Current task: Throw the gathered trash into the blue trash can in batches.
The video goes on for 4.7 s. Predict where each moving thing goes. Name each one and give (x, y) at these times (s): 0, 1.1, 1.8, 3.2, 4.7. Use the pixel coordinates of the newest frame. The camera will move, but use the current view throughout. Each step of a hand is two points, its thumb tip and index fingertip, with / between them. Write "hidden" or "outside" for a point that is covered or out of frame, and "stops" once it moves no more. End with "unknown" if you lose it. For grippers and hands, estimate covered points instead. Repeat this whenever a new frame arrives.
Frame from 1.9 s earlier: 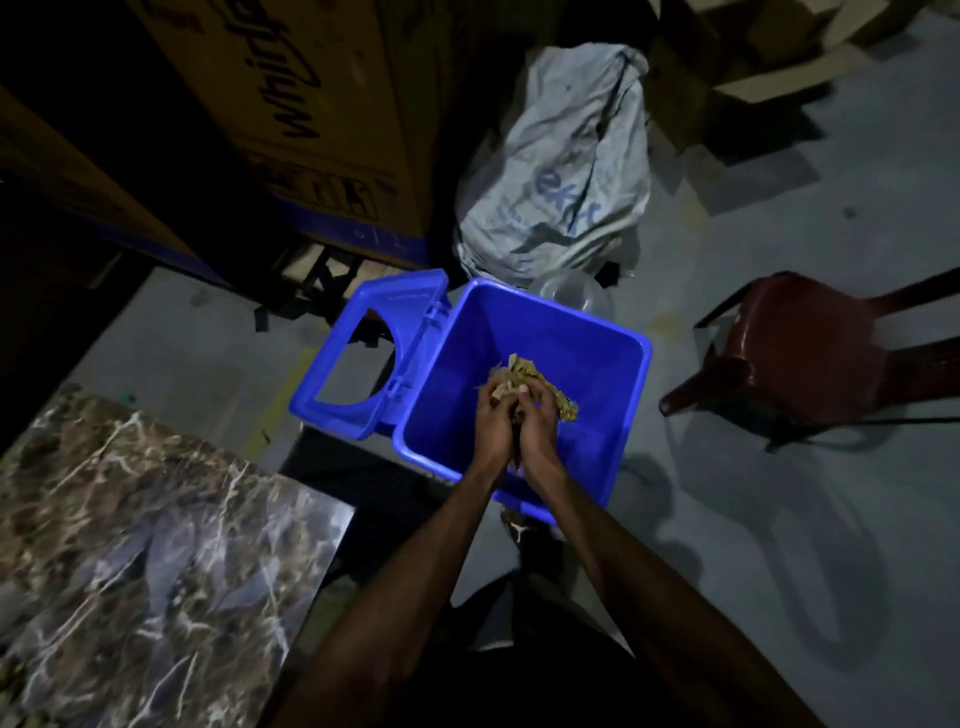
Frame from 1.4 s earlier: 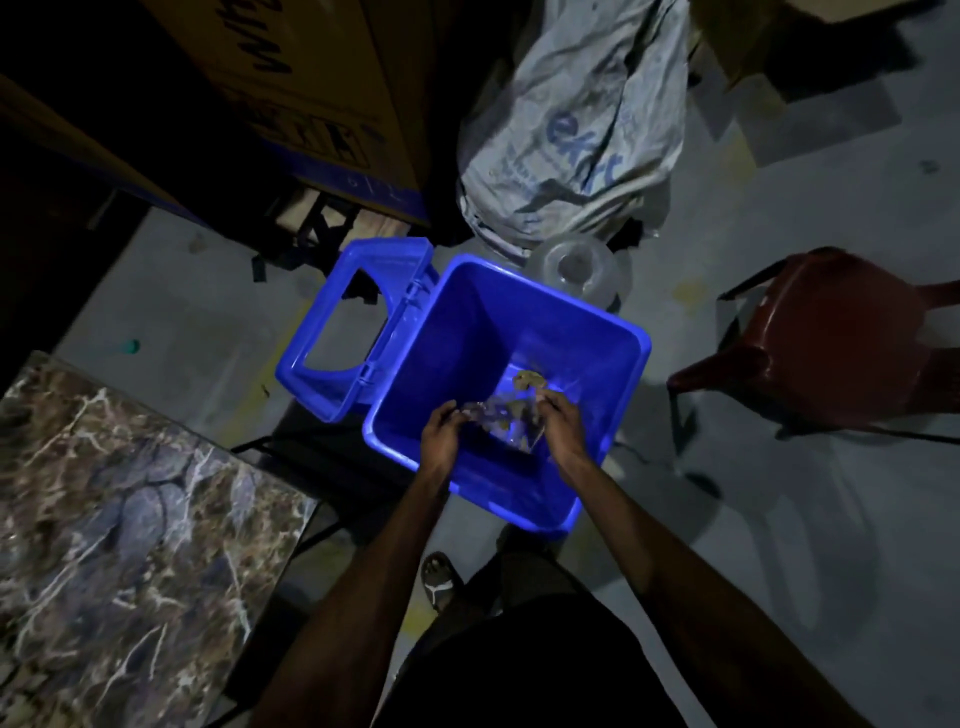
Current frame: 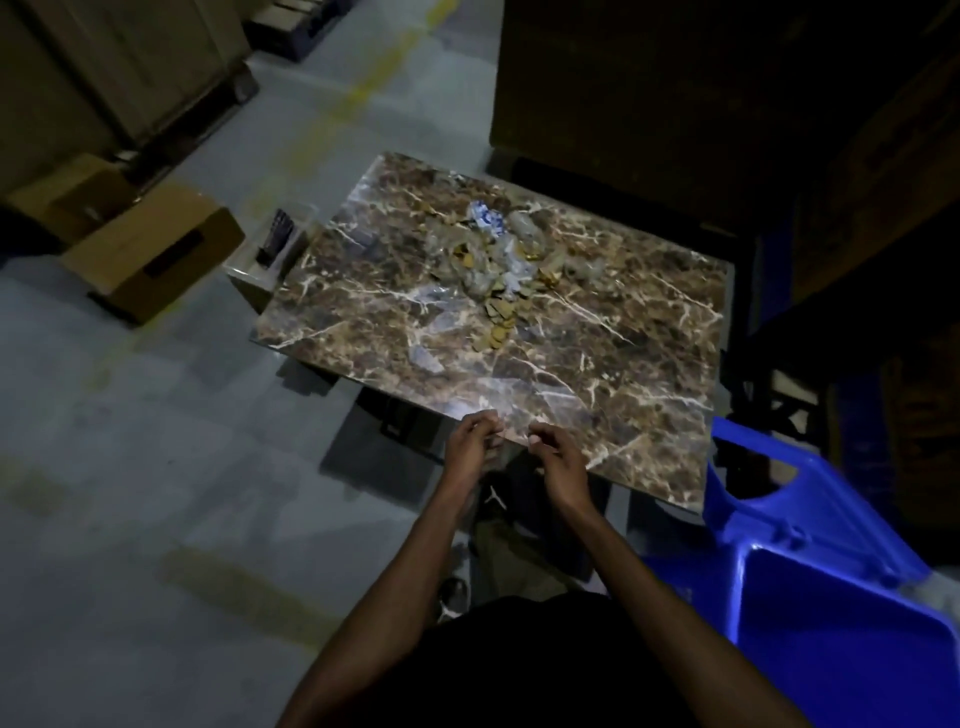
bunch of clear plastic and scraps: (498, 312) (499, 289) (487, 295) (485, 273) (815, 625)
left hand: (492, 424)/(499, 418) (473, 304)/(471, 298) (463, 288)/(451, 277) (472, 236)/(472, 223) (853, 640)/(879, 634)
right hand: (534, 441)/(527, 433) (526, 298)/(530, 280) (515, 290)/(523, 279) (477, 237)/(481, 229) (871, 651)/(874, 647)

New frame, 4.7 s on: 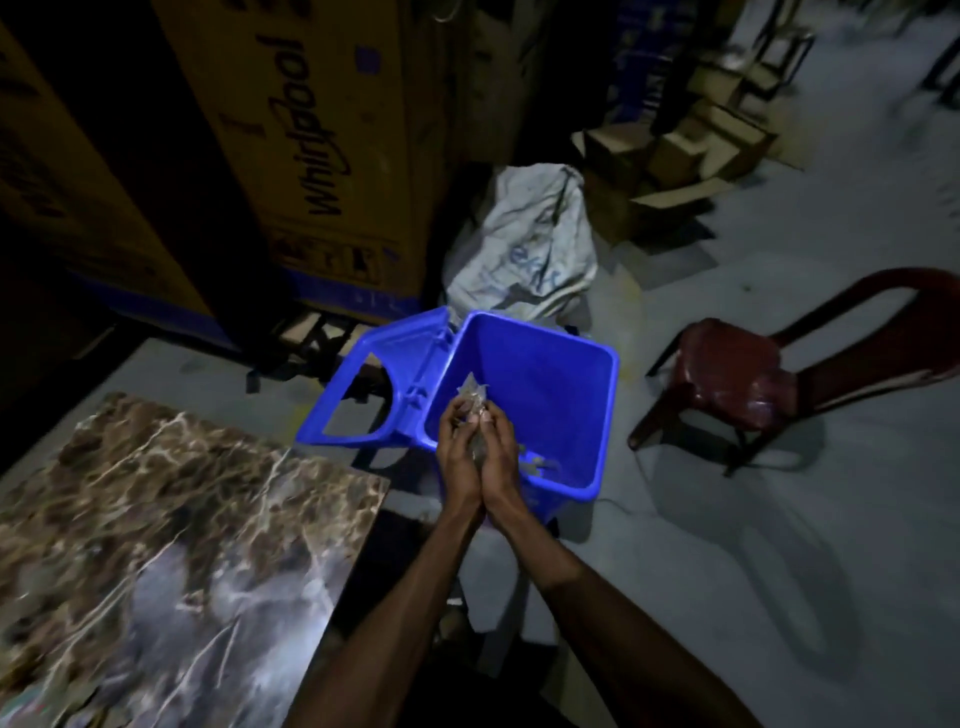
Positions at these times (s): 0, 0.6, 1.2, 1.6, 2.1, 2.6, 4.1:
bunch of clear plastic and scraps: (474, 408) (518, 425) (521, 453) (522, 461) (522, 461) hidden hidden
left hand: (475, 422)/(469, 403) (506, 387)/(501, 379) (515, 396)/(516, 392) (521, 420)/(518, 417) (505, 534)/(499, 522) outside outside
right hand: (479, 420)/(478, 407) (529, 384)/(517, 382) (567, 380)/(559, 383) (563, 392)/(552, 398) (520, 494)/(509, 507) (445, 669)/(436, 687) outside

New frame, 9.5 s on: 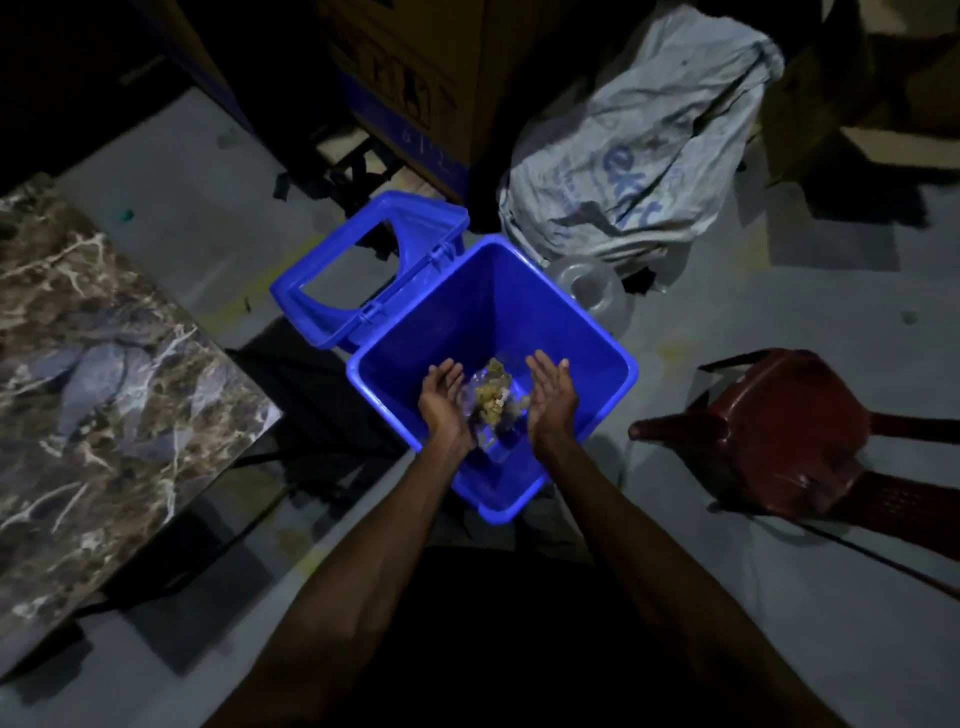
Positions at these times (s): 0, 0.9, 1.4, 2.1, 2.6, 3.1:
left hand: (438, 375)/(456, 366) (452, 487)/(451, 474) (306, 689)/(305, 674) outside outside outside
right hand: (551, 364)/(537, 359) (484, 436)/(470, 443) (346, 640)/(334, 634) (84, 718)/(79, 710) outside outside

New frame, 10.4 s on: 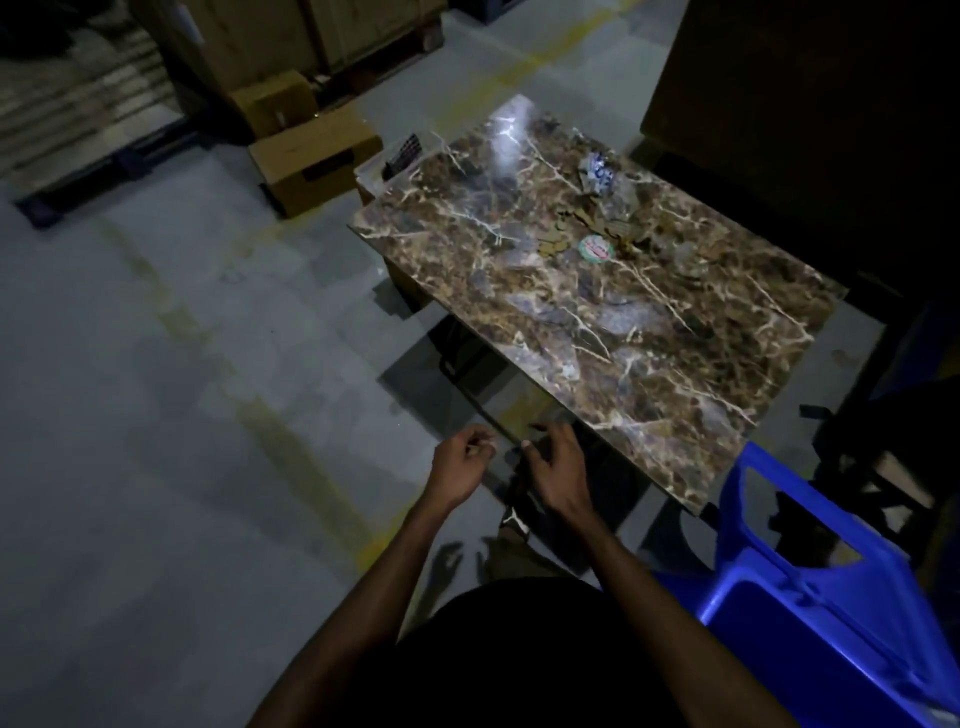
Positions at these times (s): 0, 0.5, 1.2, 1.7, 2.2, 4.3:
bunch of blue-white wrapper, plastic and cardboard: (603, 215) (603, 215) (603, 215) (608, 213) (603, 197) (611, 197)
left hand: (490, 447)/(495, 440) (538, 331)/(545, 326) (561, 240)/(563, 237) (569, 222)/(569, 201) (591, 169)/(589, 149) unknown
right hand: (529, 446)/(531, 432) (582, 343)/(583, 331) (559, 258)/(567, 255) (611, 238)/(652, 231) (621, 218)/(641, 211) (619, 173)/(630, 173)

